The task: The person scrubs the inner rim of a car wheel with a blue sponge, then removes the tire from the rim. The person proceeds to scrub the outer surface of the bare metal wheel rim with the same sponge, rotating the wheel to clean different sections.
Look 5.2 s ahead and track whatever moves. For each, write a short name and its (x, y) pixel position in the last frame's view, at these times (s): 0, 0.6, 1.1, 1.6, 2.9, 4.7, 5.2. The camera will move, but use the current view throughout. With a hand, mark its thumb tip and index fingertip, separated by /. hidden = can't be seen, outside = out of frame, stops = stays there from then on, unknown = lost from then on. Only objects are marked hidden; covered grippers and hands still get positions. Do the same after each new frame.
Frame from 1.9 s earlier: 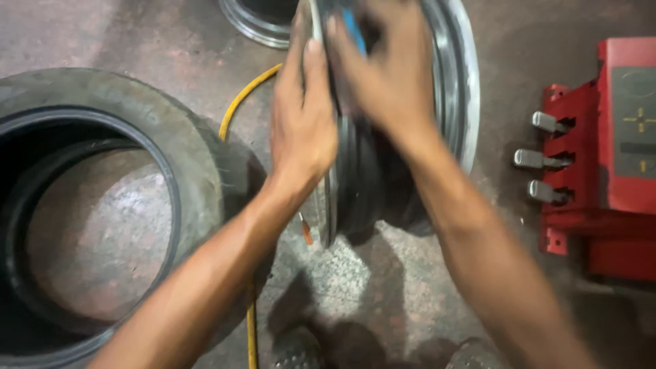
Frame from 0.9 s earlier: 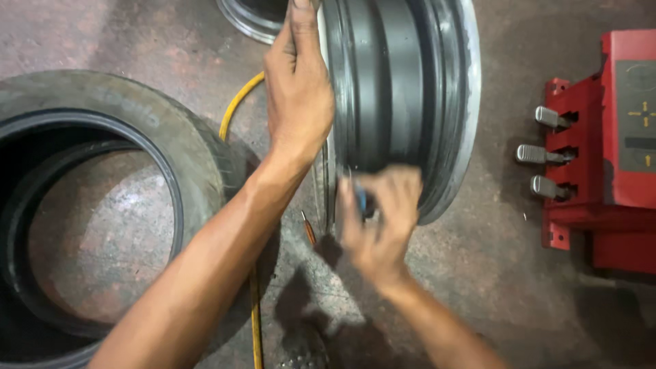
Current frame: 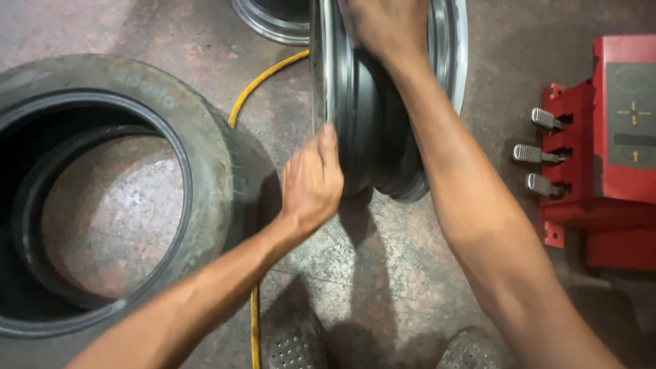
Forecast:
grey metal wheel rim: (385, 84) (374, 93) (378, 77) (375, 80) (368, 65) (364, 76) (343, 89)
blue scrubbing sponge: (350, 23) (355, 129) (348, 11) (351, 31) (342, 9) (347, 14) (320, 54)
left hand: (330, 130)/(332, 148) (288, 52)/(298, 11) (314, 40)/outside (313, 39)/outside (316, 108)/(319, 102) (319, 137)/(321, 136) (261, 33)/(241, 8)
right hand: outside/(349, 18) (329, 86)/(345, 82) (332, 5)/(351, 6) (333, 27)/(351, 30) outside/(342, 2) (325, 13)/(341, 11) (304, 65)/(314, 56)

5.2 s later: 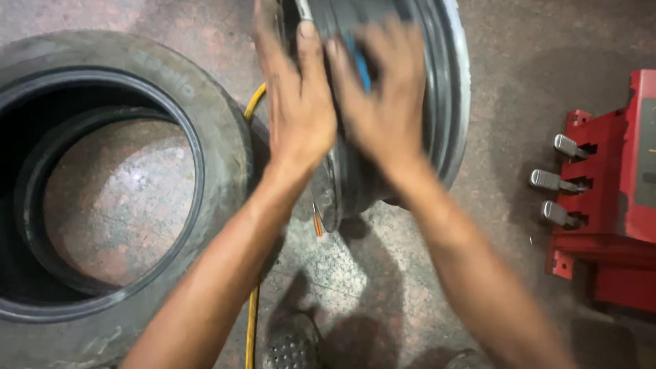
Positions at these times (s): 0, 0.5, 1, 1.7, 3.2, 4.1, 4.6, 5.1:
grey metal wheel rim: (377, 103) (368, 86) (376, 92) (382, 94) (393, 83) (401, 98) (398, 101) (409, 114)
blue scrubbing sponge: (359, 64) (353, 125) (357, 199) (460, 132) (439, 62) (479, 102) (453, 59) hidden
left hand: (304, 34)/(281, 5) (290, 16)/outside outside (350, 60)/outside (363, 112)/(323, 60) (364, 80)/(323, 25) (372, 118)/(328, 58) (367, 96)/(326, 39)
right hand: (341, 73)/(352, 64) (333, 97)/(345, 93) (339, 168)/(342, 169) (444, 134)/(459, 119) (446, 72)/(456, 41) (466, 100)/(479, 69) (453, 70)/(464, 41) (446, 22)/(450, 6)

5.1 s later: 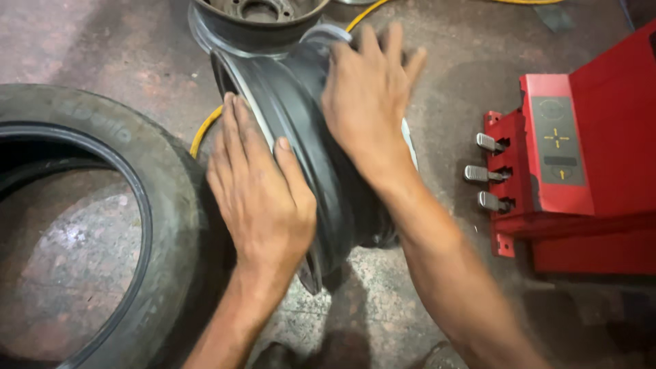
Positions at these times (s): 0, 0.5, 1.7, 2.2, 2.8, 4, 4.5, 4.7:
grey metal wheel rim: (320, 154) (307, 153) (337, 180) (336, 181) (343, 188) (334, 174) stops
blue scrubbing sponge: hidden hidden (407, 86) (419, 142) (389, 91) (382, 66) (429, 126) (440, 151)
left hand: (279, 143)/(232, 98) (275, 145)/(222, 99) (292, 155)/(276, 117) (306, 155)/(275, 111) (312, 176)/(269, 119) (282, 137)/(226, 90) (279, 113)/(233, 61) (273, 105)/(231, 61)
right hand: (339, 71)/(341, 58) (334, 85)/(332, 64) (392, 84)/(392, 65) (398, 130)/(424, 123) (380, 98)/(400, 89) (358, 78)/(378, 58) (392, 138)/(417, 132) (397, 135)/(428, 129)

